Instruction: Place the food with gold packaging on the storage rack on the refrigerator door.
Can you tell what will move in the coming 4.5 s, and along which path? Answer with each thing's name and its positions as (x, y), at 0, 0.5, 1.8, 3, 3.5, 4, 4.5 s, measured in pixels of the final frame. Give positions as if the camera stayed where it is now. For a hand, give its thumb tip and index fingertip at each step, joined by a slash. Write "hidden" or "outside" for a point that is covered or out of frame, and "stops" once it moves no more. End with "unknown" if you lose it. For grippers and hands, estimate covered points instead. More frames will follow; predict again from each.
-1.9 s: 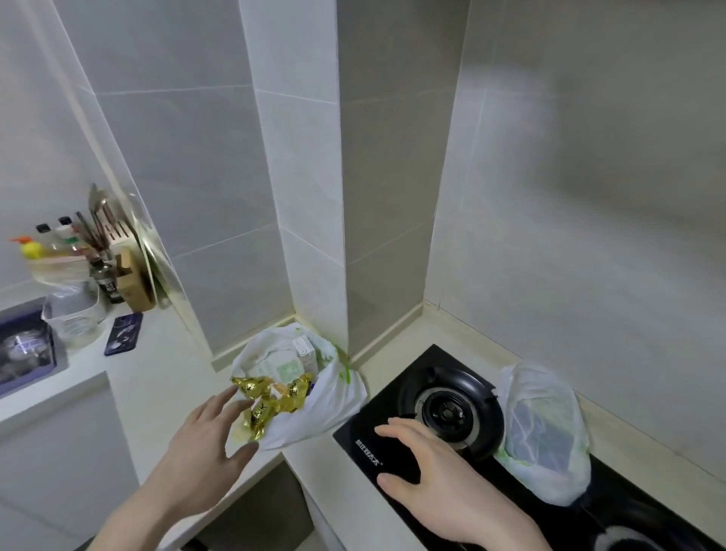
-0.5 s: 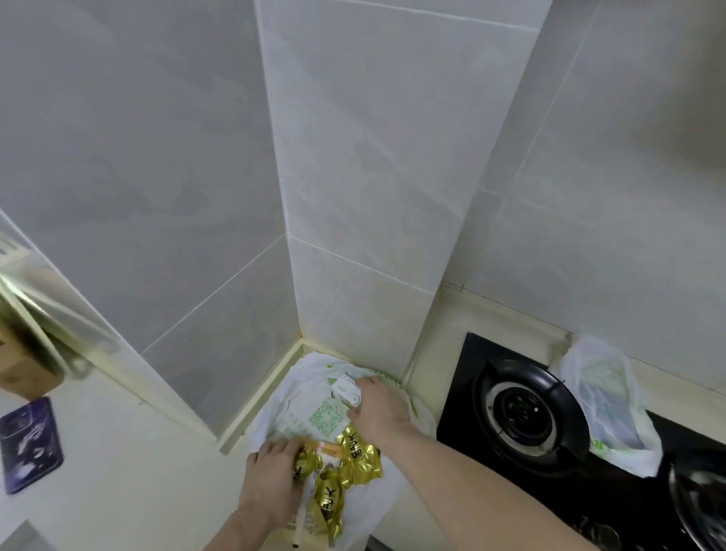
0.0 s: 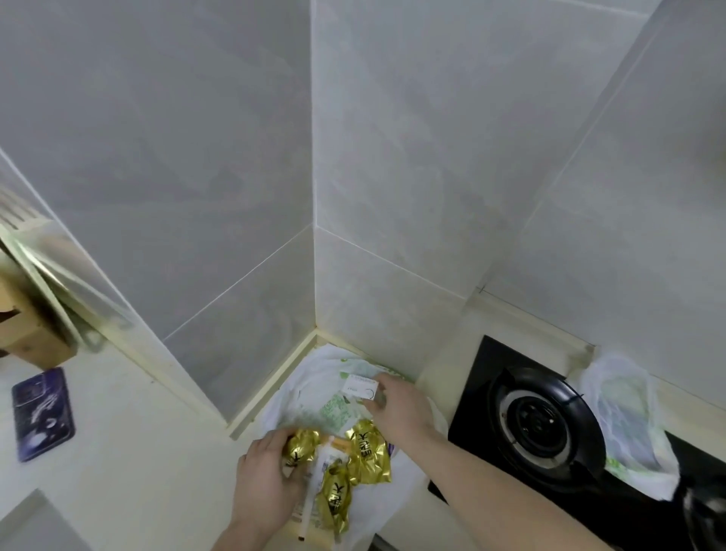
green and white milk carton: (360, 391) (548, 452) hidden hidden hidden hidden hidden
gold foil snack packet: (299, 448) (414, 430) hidden hidden hidden hidden hidden
left hand: (307, 467)/(303, 431) (426, 458)/(426, 411) unknown
right hand: (364, 395)/(369, 383) (538, 461)/(557, 436) unknown

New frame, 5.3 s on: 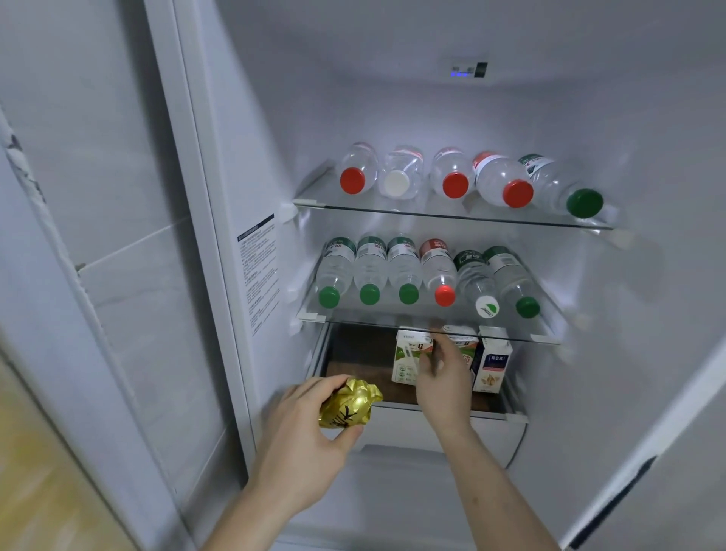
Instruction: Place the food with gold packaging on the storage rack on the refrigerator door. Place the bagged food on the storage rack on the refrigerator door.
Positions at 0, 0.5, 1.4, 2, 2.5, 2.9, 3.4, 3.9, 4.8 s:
gold foil snack packet: (349, 403) (407, 427) hidden hidden hidden hidden hidden hidden hidden
left hand: (364, 423)/(352, 376) (426, 467)/(420, 406) unknown
right hand: (423, 356)/(430, 331) (501, 512)/(487, 460) unknown

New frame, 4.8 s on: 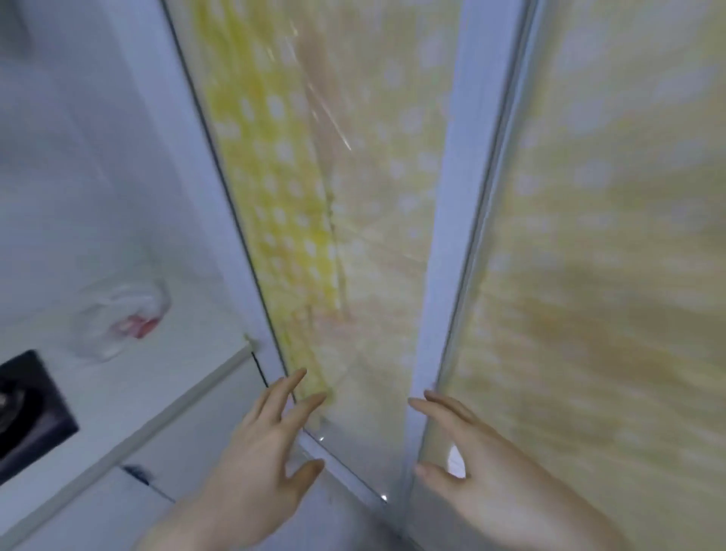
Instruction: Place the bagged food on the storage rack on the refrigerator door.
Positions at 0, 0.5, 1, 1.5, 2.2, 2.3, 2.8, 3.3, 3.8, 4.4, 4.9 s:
left hand: (329, 450)/(328, 381) outside outside outside unknown
right hand: (412, 459)/(408, 392) (124, 436)/(119, 369) outside outside outside outside outside outside outside outside unknown

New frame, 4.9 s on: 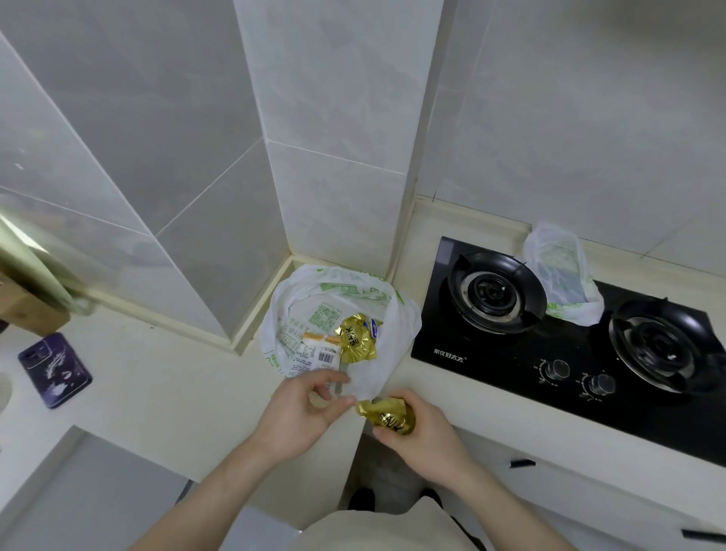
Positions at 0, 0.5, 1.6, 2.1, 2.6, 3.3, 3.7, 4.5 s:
gold foil snack packet: (388, 414) (410, 419) (530, 414) outside outside hidden hidden hidden
cream bag of shredded coconut: (319, 359) (316, 372) (428, 357) (714, 423) outside hidden hidden hidden
left hand: (351, 397)/(349, 384) (296, 410)/(308, 396) (443, 343)/(445, 348) outside outside unknown
right hand: (372, 430)/(380, 405) (395, 432)/(405, 417) (526, 421)/(534, 397) outside outside unknown

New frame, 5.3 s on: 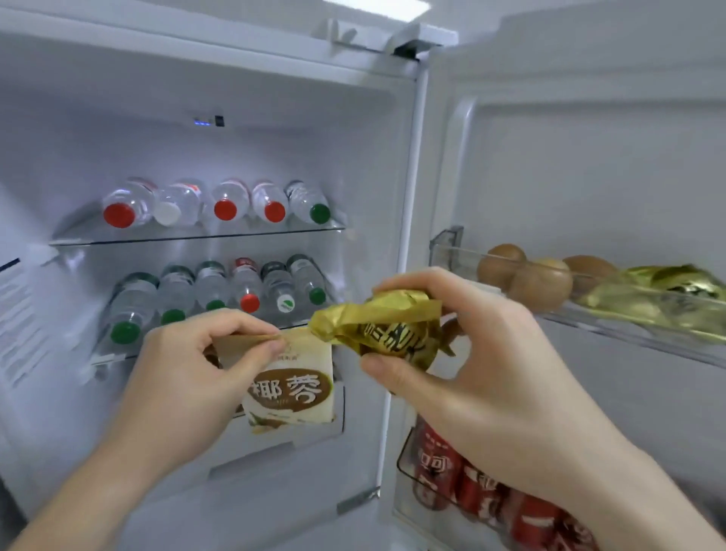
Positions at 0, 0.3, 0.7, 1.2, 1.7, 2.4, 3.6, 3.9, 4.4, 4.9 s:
gold foil snack packet: (383, 327) (501, 171) (622, 190) (667, 236) (714, 276) (714, 276) (714, 276) (714, 276) (714, 276) hidden
cream bag of shredded coconut: (286, 382) (309, 335) (362, 339) (529, 426) (540, 540) (556, 469) (479, 495) (491, 509) (498, 497) hidden
left hand: (281, 350)/(283, 337) (308, 288)/(311, 272) (360, 278)/(364, 269) (525, 333)/(515, 315) (515, 430)/(526, 431) (445, 450)/(457, 418) outside/(401, 470) outside/(404, 471) outside/(315, 510) outside
right hand: (363, 364)/(373, 308) (480, 197)/(498, 144) (633, 211)/(646, 176) outside outside (571, 415)/(589, 443) (489, 450)/(495, 468) (494, 463)/(489, 448) (442, 519)/(437, 514) outside

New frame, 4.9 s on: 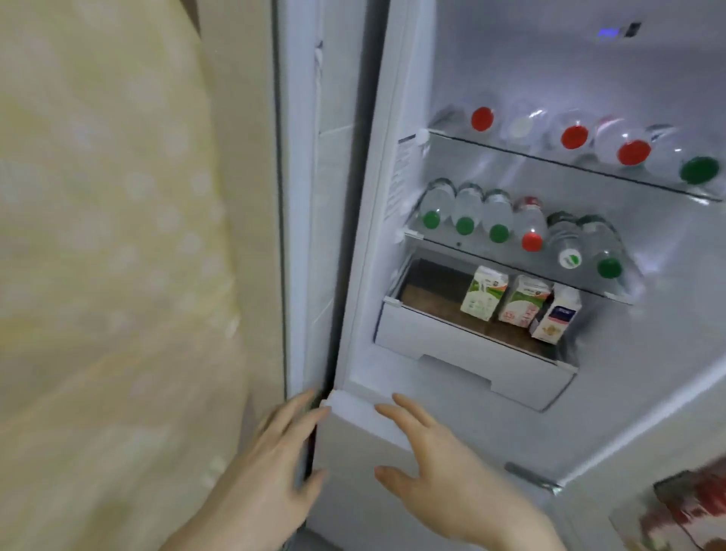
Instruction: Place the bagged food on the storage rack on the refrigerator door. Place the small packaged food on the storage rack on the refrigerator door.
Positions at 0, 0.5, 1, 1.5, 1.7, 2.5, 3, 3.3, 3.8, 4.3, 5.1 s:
left hand: (330, 463)/(331, 396) outside unknown
right hand: (374, 462)/(374, 394) (259, 524)/(223, 462) unknown

